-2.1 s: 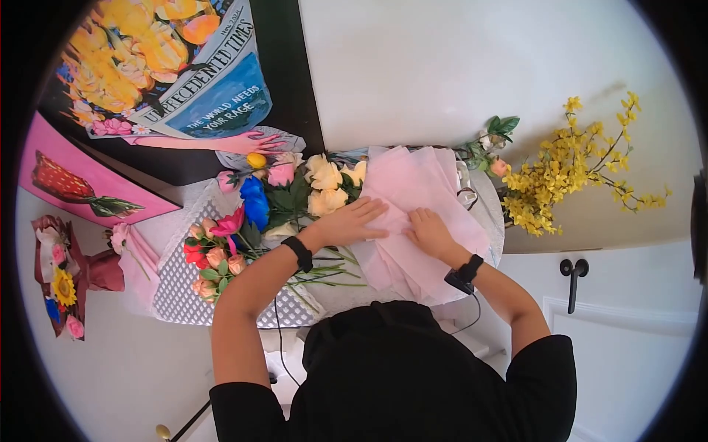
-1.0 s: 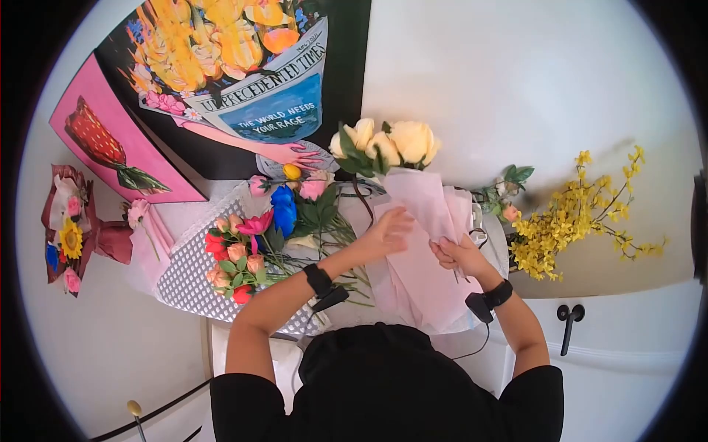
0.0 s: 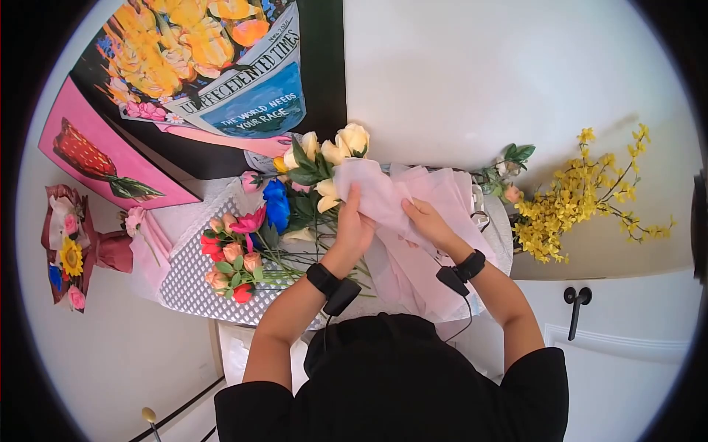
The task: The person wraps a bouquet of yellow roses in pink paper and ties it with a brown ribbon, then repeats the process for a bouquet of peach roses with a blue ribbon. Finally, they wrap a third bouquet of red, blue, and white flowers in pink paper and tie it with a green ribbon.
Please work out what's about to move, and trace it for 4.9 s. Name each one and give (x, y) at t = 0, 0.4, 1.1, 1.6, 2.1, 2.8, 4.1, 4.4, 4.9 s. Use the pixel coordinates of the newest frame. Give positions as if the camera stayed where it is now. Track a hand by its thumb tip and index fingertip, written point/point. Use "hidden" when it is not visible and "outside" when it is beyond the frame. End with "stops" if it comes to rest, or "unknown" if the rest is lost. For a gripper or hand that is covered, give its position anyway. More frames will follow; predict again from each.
bunch of pale yellow roses: (330, 162) (327, 190) (332, 193) (332, 193) (380, 165) (353, 173) (351, 208) stops
pink wrapping paper sheet: (378, 199) (378, 215) (388, 227) (381, 229) (421, 214) (391, 238) (399, 240) (400, 241) (406, 242)
brown ribbon: hidden hidden hidden hidden (370, 224) (379, 248) (405, 238) (411, 230) (404, 227)
left hand: (359, 186)/(367, 178) (352, 207)/(362, 202) (381, 237)/(396, 219) (378, 230)/(390, 219) (362, 249)/(363, 240) (388, 253)/(396, 238) (401, 237)/(405, 248) (394, 246)/(392, 256) (400, 245)/(397, 248)
right hand: (404, 203)/(394, 214) (402, 219)/(408, 223) (400, 234)/(401, 213) (397, 243)/(398, 224) (426, 223)/(422, 222) (397, 244)/(385, 251) (402, 232)/(400, 239) (398, 229)/(397, 236) (391, 247)/(387, 242)

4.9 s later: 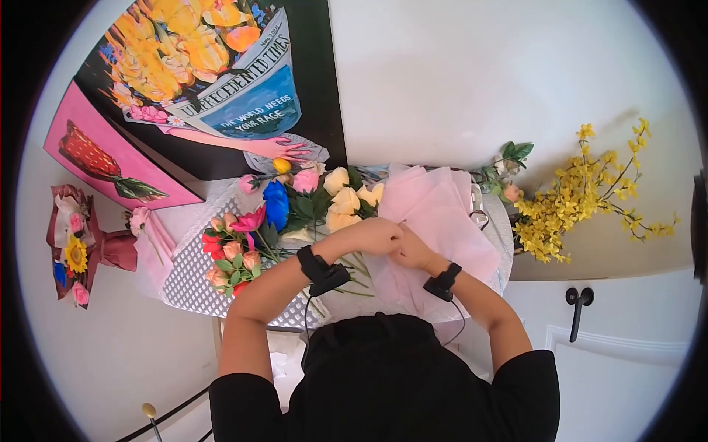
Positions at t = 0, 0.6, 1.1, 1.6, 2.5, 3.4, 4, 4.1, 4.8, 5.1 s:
brown ribbon: (400, 225) (407, 229) (396, 246) (390, 255) (398, 242) (400, 239) (400, 237) (399, 238) (392, 233) (392, 228)
left hand: (396, 243)/(394, 247) (385, 246)/(383, 242) (388, 256)/(385, 256) (380, 231)/(390, 219) (383, 252)/(383, 247) (374, 266)/(380, 257) (369, 259)/(372, 257) (368, 258)/(369, 256) (396, 221)/(393, 228) (383, 216)/(385, 226)
right hand: (388, 246)/(384, 241) (391, 239)/(391, 245) (395, 250)/(390, 250) (393, 250)/(391, 247) (412, 245)/(405, 233) (413, 231)/(416, 238) (404, 227)/(405, 234) (399, 234)/(399, 239) (394, 235)/(391, 243) (400, 227)/(395, 238)

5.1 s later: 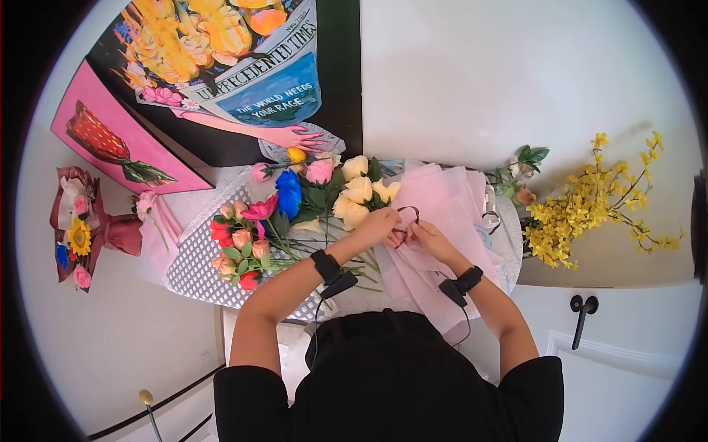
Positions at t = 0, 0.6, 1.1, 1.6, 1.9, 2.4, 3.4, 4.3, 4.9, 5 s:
brown ribbon: (405, 224) (406, 233) (402, 228) (394, 246) (395, 245) (400, 242) (403, 243) (401, 233) (420, 259) (417, 259)
left hand: (397, 212)/(398, 222) (399, 242)/(398, 245) (401, 226)/(402, 225) (397, 238)/(400, 236) (398, 235)/(398, 232) (397, 232)/(395, 231) (391, 234)/(391, 227) (358, 168)/(360, 157) (360, 188)/(364, 174) (363, 189)/(366, 170)
right hand: (413, 224)/(408, 235) (406, 240)/(402, 238) (403, 246)/(400, 242) (404, 251)/(398, 241) (404, 242)/(402, 229) (413, 249)/(417, 246) (427, 272)/(427, 268) (400, 232)/(404, 229) (398, 249)/(386, 230) (393, 248)/(380, 233)

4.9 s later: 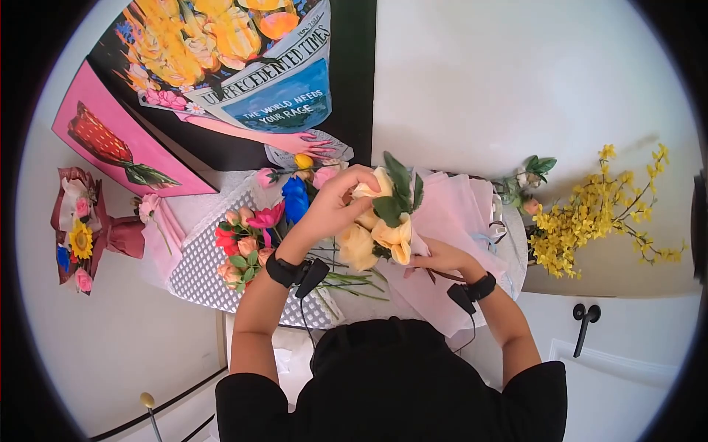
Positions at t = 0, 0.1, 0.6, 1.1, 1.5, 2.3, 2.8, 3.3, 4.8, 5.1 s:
bunch of pale yellow roses: (379, 219) (379, 219) (382, 205) (392, 182) (392, 166) (385, 161) (389, 192) (407, 185) (407, 208) (396, 223)
pink wrapping paper sheet: (418, 250) (418, 251) (412, 235) (414, 226) (417, 220) (418, 219) (414, 229) (425, 236) (428, 259) (425, 272)
brown ribbon: (429, 271) (426, 271) (427, 261) (420, 251) (415, 245) (419, 240) (415, 251) (425, 249) (425, 271) (433, 281)
left hand: (372, 200)/(377, 187) (374, 201)/(378, 182) (381, 199)/(381, 194) (393, 218)/(392, 205) (391, 207)/(389, 194) (406, 209)/(399, 203) (404, 187)/(412, 160) (388, 178)/(390, 147) (402, 185)/(412, 163) (383, 198)/(387, 194)
right hand: (407, 260)/(395, 241) (403, 260)/(389, 244) (401, 244)/(394, 216) (403, 226)/(396, 202) (410, 214)/(404, 184) (401, 210)/(413, 176) (397, 225)/(399, 193) (420, 223)/(407, 193) (435, 171)/(410, 180) (436, 183)/(405, 205)

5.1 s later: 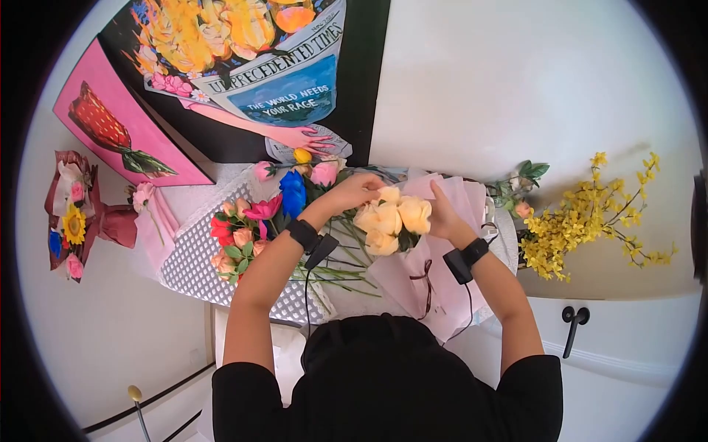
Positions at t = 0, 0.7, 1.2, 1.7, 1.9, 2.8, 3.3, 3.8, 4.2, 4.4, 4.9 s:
bunch of pale yellow roses: (392, 220) (377, 209) (368, 208) (376, 206) (379, 205) (371, 187) (368, 193) (365, 198) (360, 201) (355, 201) (348, 207)
pink wrapping paper sheet: (419, 267) (422, 239) (420, 232) (425, 233) (425, 236) (417, 228) (415, 232) (414, 235) (412, 237) stops
brown ribbon: (426, 278) (428, 243) (428, 233) (428, 233) (428, 236) (421, 223) (418, 228) (418, 232) (414, 233) (411, 233) (408, 233)
left hand: (380, 195)/(383, 192) (359, 208)/(370, 205) (373, 187)/(372, 176) (391, 239)/(392, 224) (393, 238)/(395, 222) (387, 219)/(383, 206) (384, 223)/(384, 224) (386, 233)/(386, 234) (390, 232)/(390, 239) (384, 229)/(383, 236) (375, 234)/(374, 239)
right hand: (431, 183)/(400, 203) (406, 213)/(399, 205) (411, 211)/(401, 208) (429, 244)/(420, 243) (435, 254)/(427, 248) (422, 243)/(419, 248) (424, 254)/(420, 253) (423, 256)/(423, 259) (425, 258)/(423, 258) (433, 256)/(432, 257) (433, 253)/(434, 252)

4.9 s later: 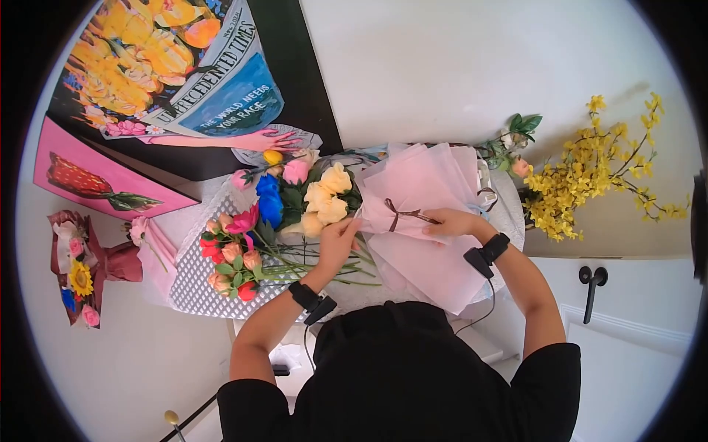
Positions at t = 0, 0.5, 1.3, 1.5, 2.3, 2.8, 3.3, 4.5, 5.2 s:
bunch of pale yellow roses: (327, 200) (327, 192) (329, 199) (331, 197) (331, 196) (326, 201) (232, 135) (234, 121) (239, 103)
pink wrapping paper sheet: (396, 218) (397, 214) (396, 213) (396, 211) (396, 211) (400, 217) (317, 167) (305, 155) (311, 159)
brown ribbon: (397, 214) (398, 212) (397, 208) (396, 206) (396, 207) (402, 214) (335, 171) (322, 156) (319, 174)
left hand: (359, 223)/(361, 228) (370, 194)/(372, 188) (357, 182)/(358, 181) (353, 178)/(356, 176) (355, 181)/(356, 173) (379, 231)/(383, 217) (306, 171)/(312, 146) (306, 142)/(314, 126) (297, 151)/(305, 125)
right hand: (426, 231)/(429, 230) (427, 226)/(434, 222) (433, 226)/(437, 227) (434, 230)/(433, 230) (433, 222)/(436, 233) (438, 236)/(435, 237) (367, 208)/(353, 187) (324, 167)/(328, 162) (329, 184)/(333, 162)

